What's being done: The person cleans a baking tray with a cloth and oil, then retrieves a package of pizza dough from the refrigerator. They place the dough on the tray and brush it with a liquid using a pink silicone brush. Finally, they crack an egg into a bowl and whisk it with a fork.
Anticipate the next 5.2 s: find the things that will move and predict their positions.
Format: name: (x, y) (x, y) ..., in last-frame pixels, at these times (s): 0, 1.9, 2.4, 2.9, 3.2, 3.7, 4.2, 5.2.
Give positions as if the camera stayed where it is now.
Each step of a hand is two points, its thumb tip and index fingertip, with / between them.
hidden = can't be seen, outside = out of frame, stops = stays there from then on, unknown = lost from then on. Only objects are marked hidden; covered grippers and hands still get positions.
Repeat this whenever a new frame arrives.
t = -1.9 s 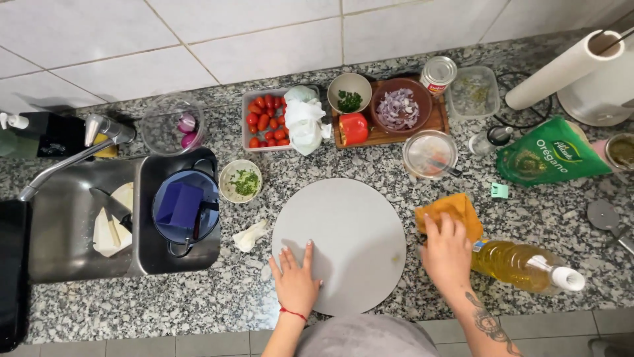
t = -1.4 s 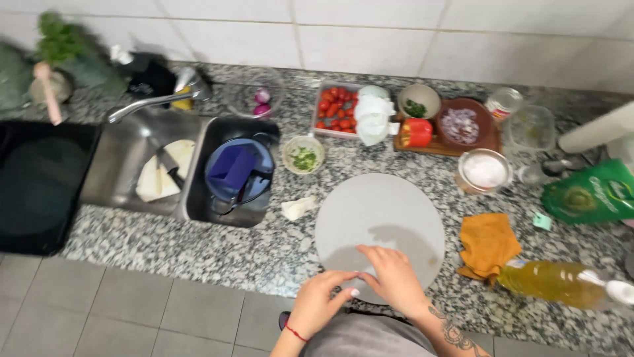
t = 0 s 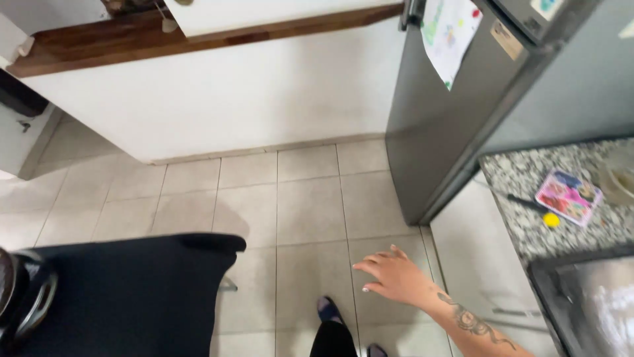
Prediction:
gray freezer door: (540, 18) hidden outside stops
blue and white dough package: hidden hidden hidden outside outside outside outside (299, 45)

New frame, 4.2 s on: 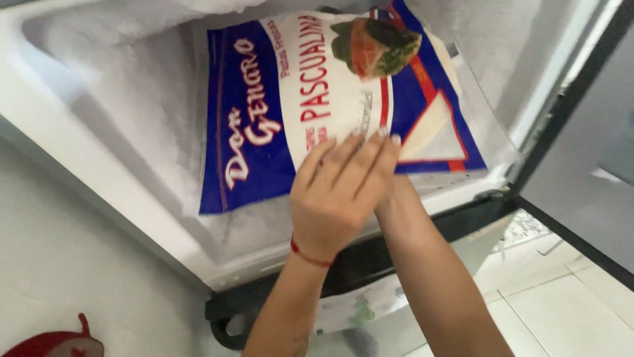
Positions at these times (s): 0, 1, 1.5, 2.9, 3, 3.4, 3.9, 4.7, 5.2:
gray freezer door: (589, 169) (589, 169) (535, 260) hidden hidden hidden hidden hidden hidden
blue and white dough package: (337, 104) outside outside outside outside outside outside outside outside
left hand: (385, 154)/(395, 141) outside outside outside outside outside outside outside outside
right hand: (394, 94)/(373, 93) outside outside outside outside outside outside outside outside

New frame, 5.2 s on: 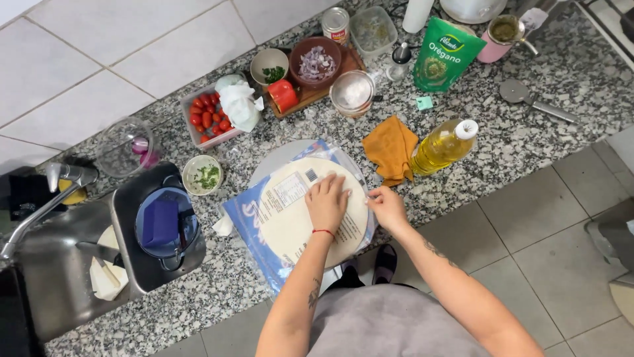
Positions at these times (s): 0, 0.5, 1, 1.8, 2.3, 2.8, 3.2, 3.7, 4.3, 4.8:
left hand: (347, 194)/(343, 181) (347, 192)/(340, 177) (346, 196)/(340, 180) (346, 190)/(349, 182) (336, 183)/(342, 177) (336, 179)/(335, 179) (337, 187)/(335, 188) (334, 195)/(329, 203) (328, 183)/(335, 180) (343, 188)/(335, 195)
right hand: (366, 203)/(371, 196) (358, 195)/(360, 190) (348, 192)/(357, 176) (356, 190)/(352, 183) (349, 192)/(349, 185) (347, 190)/(344, 186) (344, 188)/(340, 188) (351, 185)/(348, 187) (350, 190)/(348, 183) (347, 188)/(343, 189)

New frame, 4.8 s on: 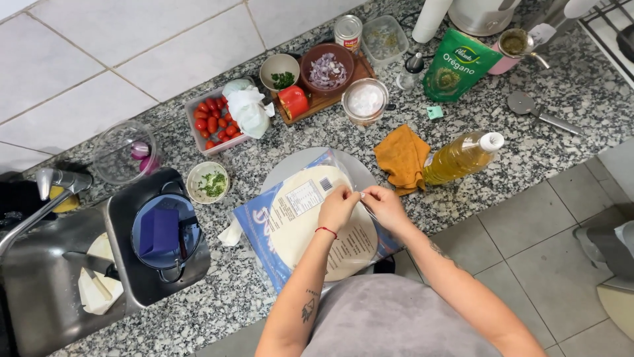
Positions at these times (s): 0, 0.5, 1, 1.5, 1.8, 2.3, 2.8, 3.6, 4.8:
blue and white dough package: (317, 220) (321, 224) (323, 226) (317, 230) (313, 233) (308, 235) stops
left hand: (361, 196)/(352, 203) (318, 218)/(319, 213) (271, 257)/(267, 254) (278, 264)/(270, 256) (272, 256)/(269, 260) (267, 267)/(262, 259) (252, 272)/(255, 264) (264, 263)/(254, 248) (265, 253)/(260, 253)
right hand: (364, 196)/(360, 196) (387, 190)/(388, 188) (319, 258)/(304, 245) (278, 259)/(263, 247) (267, 267)/(257, 254) (263, 251)/(258, 251) (261, 256)/(257, 250) (272, 246)/(270, 242) (264, 251)/(249, 241)

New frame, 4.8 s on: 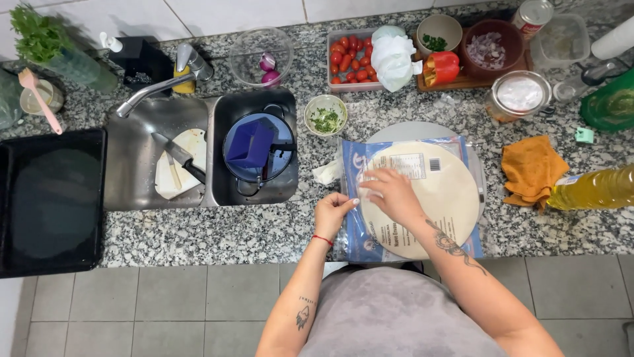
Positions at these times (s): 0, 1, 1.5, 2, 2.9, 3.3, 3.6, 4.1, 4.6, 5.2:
blue and white dough package: (413, 199) (414, 201) (416, 201) (428, 196) (425, 196) (408, 198) (416, 192) (430, 204) (425, 210) (428, 213)
left hand: (359, 201)/(352, 200) (361, 201)/(354, 197) (362, 190)/(362, 194) (390, 190)/(380, 202) (376, 191)/(372, 204) (336, 194)/(332, 195) (398, 193)/(393, 191) (407, 197)/(398, 198) (387, 221)/(387, 235) (391, 203)/(389, 188)
right hand: (369, 197)/(359, 181) (378, 198)/(376, 194) (371, 199)/(371, 193) (397, 191)/(389, 188) (390, 193)/(397, 202) (442, 179)/(443, 192) (421, 196)/(417, 201) (404, 176)/(388, 182) (373, 178)/(377, 170) (386, 179)/(379, 177)

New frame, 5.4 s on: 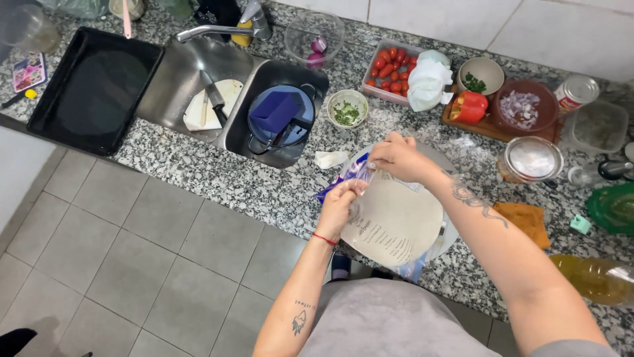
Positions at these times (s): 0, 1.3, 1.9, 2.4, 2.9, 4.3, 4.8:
blue and white dough package: (388, 214) (385, 205) (387, 204) (393, 201) (409, 203) (418, 190) (417, 189)
left hand: (356, 197)/(366, 192) (344, 204)/(337, 210) (392, 228)/(393, 216) (361, 254)/(365, 255) (400, 262)/(392, 249) (356, 197)/(354, 196) (395, 211)/(399, 183)
right hand: (371, 164)/(372, 166) (382, 145)/(389, 142) (395, 201)/(401, 162) (475, 138)/(464, 129) (460, 183)/(507, 164) (485, 200)/(496, 191) (442, 247)/(446, 245)

